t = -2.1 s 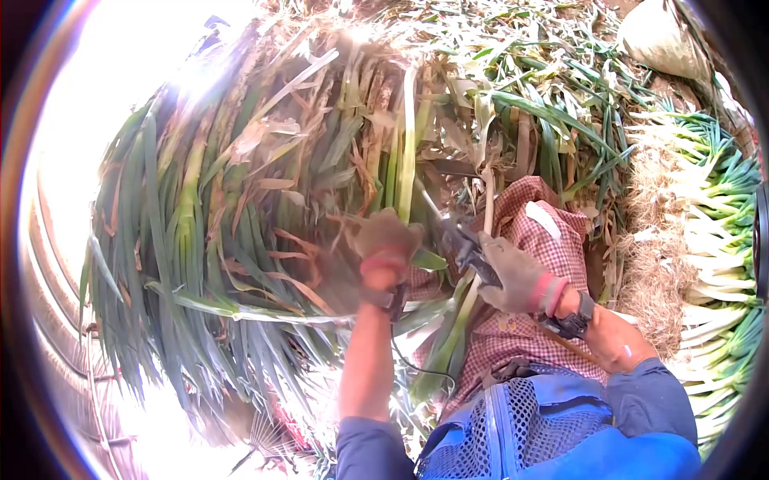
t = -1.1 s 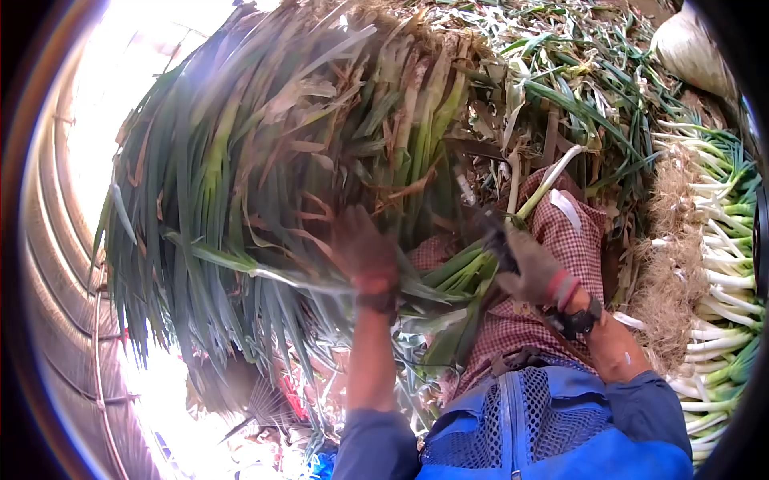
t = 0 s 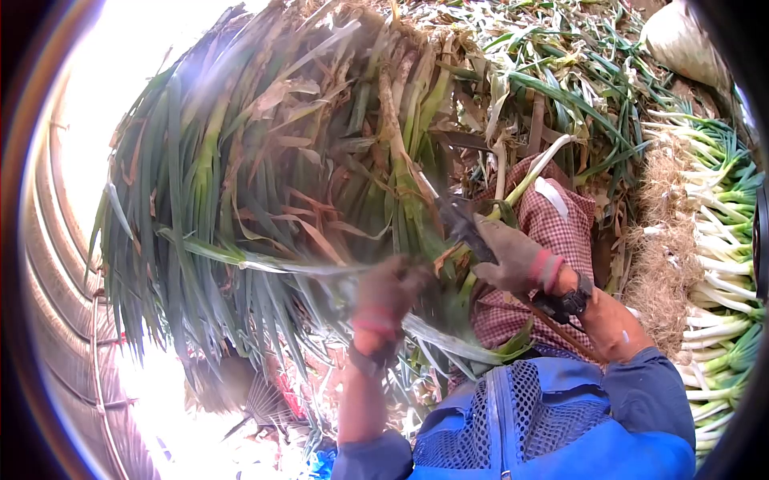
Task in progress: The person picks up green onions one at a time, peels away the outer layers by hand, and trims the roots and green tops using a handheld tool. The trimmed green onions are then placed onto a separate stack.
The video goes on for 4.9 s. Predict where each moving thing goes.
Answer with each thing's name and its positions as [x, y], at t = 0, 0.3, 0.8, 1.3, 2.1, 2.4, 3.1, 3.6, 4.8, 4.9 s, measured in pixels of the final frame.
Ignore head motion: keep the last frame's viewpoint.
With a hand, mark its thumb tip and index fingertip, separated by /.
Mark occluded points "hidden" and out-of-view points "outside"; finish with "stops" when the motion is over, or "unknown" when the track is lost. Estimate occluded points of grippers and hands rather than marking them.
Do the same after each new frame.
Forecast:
black air gun with hose: [463, 226] [433, 240] [450, 240] [429, 161] [445, 175] [491, 218] [430, 192] [415, 125] [490, 225] [507, 222]
thick green onion: [412, 210] [425, 204] [412, 202] [400, 177] [408, 172] [458, 196] [515, 205] stops
thick green onion: hidden hidden hidden hidden hidden hidden [380, 160] [381, 144] [423, 191] [423, 187]
left hand: [427, 268]/[414, 266] [426, 211]/[430, 215] [401, 204]/[403, 202] [420, 188]/[395, 188] [420, 189]/[405, 189] [469, 208]/[451, 203] [403, 203]/[400, 196] [385, 151]/[376, 142] [420, 203]/[408, 193] [420, 198]/[411, 186]
right hand: [478, 259]/[480, 207] [452, 273]/[450, 215] [473, 280]/[466, 227] [451, 192]/[445, 149] [470, 208]/[463, 169] [515, 264]/[509, 211] [447, 231]/[447, 188] [430, 151]/[432, 120] [505, 262]/[503, 210] [520, 268]/[519, 213]

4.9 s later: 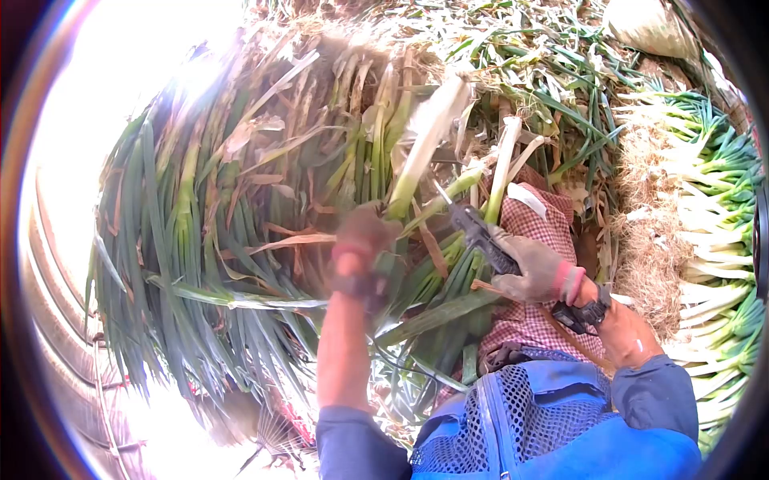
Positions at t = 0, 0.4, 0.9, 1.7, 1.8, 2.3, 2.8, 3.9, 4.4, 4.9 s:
black air gun with hose: [479, 236] [469, 243] [487, 219] [411, 187] [409, 179] [404, 107] [414, 105] [451, 120] [449, 182] [456, 200]
thick green onion: [394, 211] [382, 167] [459, 218] [461, 203] stops
pale-stemmed green onion: hidden hidden hidden [371, 171] [373, 169] [381, 166] [393, 180] [387, 174] [407, 175] [409, 188]
left hand: [393, 221]/[383, 210] [397, 172]/[386, 169] [457, 237]/[446, 237] [367, 180]/[358, 178] [380, 173]/[369, 174] [383, 172]/[373, 168] [393, 198]/[384, 191] [416, 202]/[402, 194] [420, 189]/[391, 177] [423, 198]/[401, 192]
right hand: [496, 281]/[491, 225] [505, 290]/[493, 225] [510, 260]/[502, 205] [428, 215]/[430, 175] [425, 203]/[426, 165] [412, 128]/[422, 108] [421, 131]/[431, 99] [454, 146]/[465, 122] [466, 214]/[463, 171] [472, 226]/[472, 189]

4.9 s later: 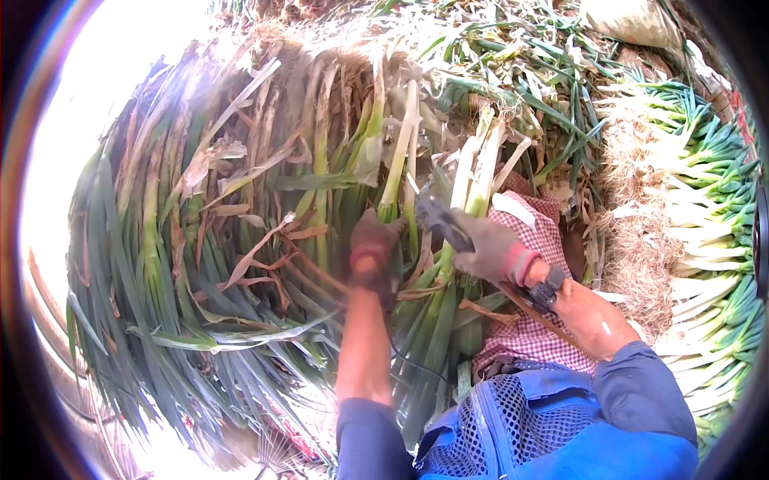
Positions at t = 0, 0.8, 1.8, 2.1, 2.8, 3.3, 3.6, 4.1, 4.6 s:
black air gun with hose: [440, 221] [472, 208] [363, 231] [352, 157] [377, 210] [385, 214] [379, 217] [360, 148] [404, 181]
pale-stemmed green onion: [387, 206] [385, 204] [438, 244] stops
long green onion: hidden [321, 199] [315, 218] [318, 200] [330, 216] [334, 227] [334, 229] [334, 229] [366, 244]
left hand: [403, 215]/[378, 210] [398, 230]/[387, 215] [343, 234]/[333, 225] [329, 211]/[316, 197] [332, 228]/[318, 216] [338, 242]/[331, 239] [340, 244]/[332, 240] [337, 244]/[329, 240] [361, 258]/[358, 253]
right hand: [460, 250]/[457, 206] [482, 250]/[475, 198] [389, 255]/[384, 220] [374, 179]/[374, 152] [400, 245]/[394, 193] [411, 249]/[404, 201] [403, 249]/[397, 203] [378, 172]/[381, 148] [417, 214]/[419, 175]

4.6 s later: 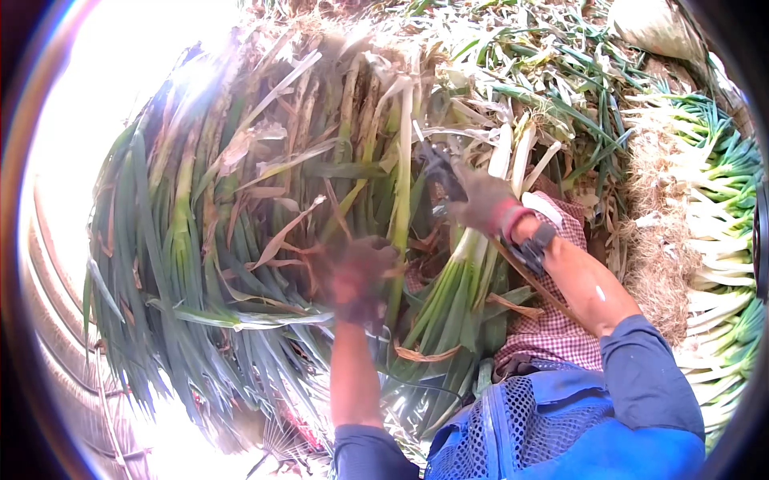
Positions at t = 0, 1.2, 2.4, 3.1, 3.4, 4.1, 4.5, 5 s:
black air gun with hose: [441, 174] [484, 190] [454, 176] [426, 89] [439, 115] [474, 179] [396, 190] [366, 132]
long green onion: [399, 234] [479, 262] [457, 254] stops
thin green onion: hidden hidden [395, 150] [400, 138] [401, 141] [421, 183] [423, 172] [423, 172]
left hand: [393, 247]/[390, 243] [477, 283]/[467, 265] [434, 220]/[430, 216] [407, 164]/[390, 144] [404, 166]/[392, 150] [451, 236]/[444, 224] [346, 212]/[328, 203] [341, 184]/[327, 174]
right hand: [453, 206]/[455, 169] [503, 227]/[497, 174] [467, 214]/[467, 176] [440, 108]/[445, 100] [452, 140]/[455, 119] [488, 221]/[484, 172] [411, 225]/[409, 184] [378, 154]/[382, 138]

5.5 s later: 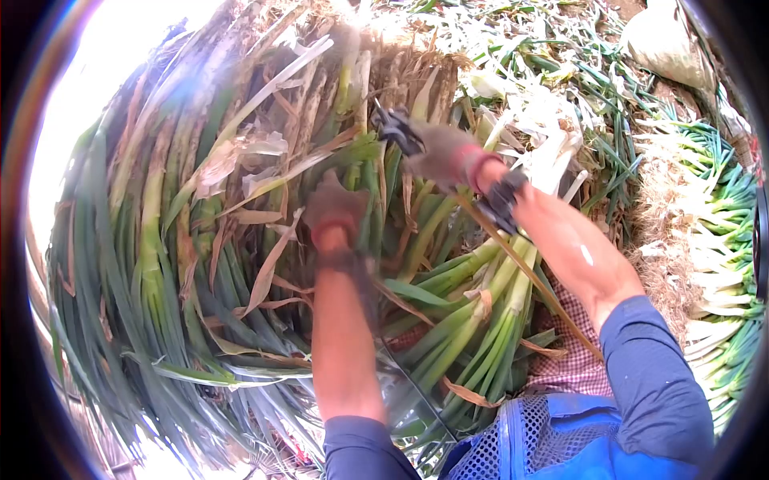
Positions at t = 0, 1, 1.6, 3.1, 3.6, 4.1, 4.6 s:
black air gun with hose: [396, 131] [451, 249] [463, 241] [433, 228] [429, 174] [438, 160] [507, 198]
leafy white-stemmed green onion: [361, 180] [387, 244] [393, 251] [523, 318] stops
slender green onion: hidden hidden hidden [379, 187] [381, 176] [391, 182] [427, 210]
left hand: [358, 184]/[332, 172] [402, 269]/[376, 261] [409, 278]/[386, 258] [375, 190]/[364, 182] [392, 187]/[364, 182] [394, 197]/[376, 194] [420, 223]/[402, 210]
right hand: [411, 161]/[409, 138] [471, 287]/[465, 237] [482, 270]/[478, 230] [451, 269]/[447, 220] [443, 206]/[442, 171] [455, 186]/[452, 147] [511, 232]/[517, 187]

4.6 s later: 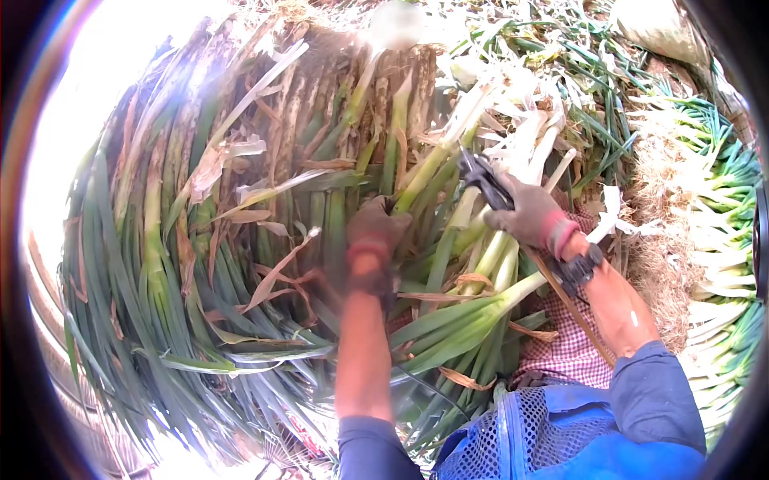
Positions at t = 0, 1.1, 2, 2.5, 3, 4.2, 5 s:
black air gun with hose: [484, 181] [533, 232] [424, 246] [456, 260] [412, 231] [433, 235] [429, 285]
slender green onion: [406, 198] [485, 231] hidden hidden hidden hidden hidden
slender green onion: [392, 156] [430, 188] [444, 227] stops
large green onion: hidden hidden [337, 223] [356, 249] [354, 251] [361, 241] [359, 249]
left hand: [404, 211]/[386, 199] [416, 203]/[399, 190] [350, 257]/[329, 255] [385, 299]/[371, 296] [374, 280]/[366, 277] [354, 253]/[359, 241] [369, 255]/[341, 255]
right hand: [489, 214]/[495, 170] [544, 267]/[542, 216] [445, 286]/[436, 224] [473, 298]/[461, 233] [434, 267]/[428, 223] [453, 270]/[446, 217] [450, 334]/[444, 281]

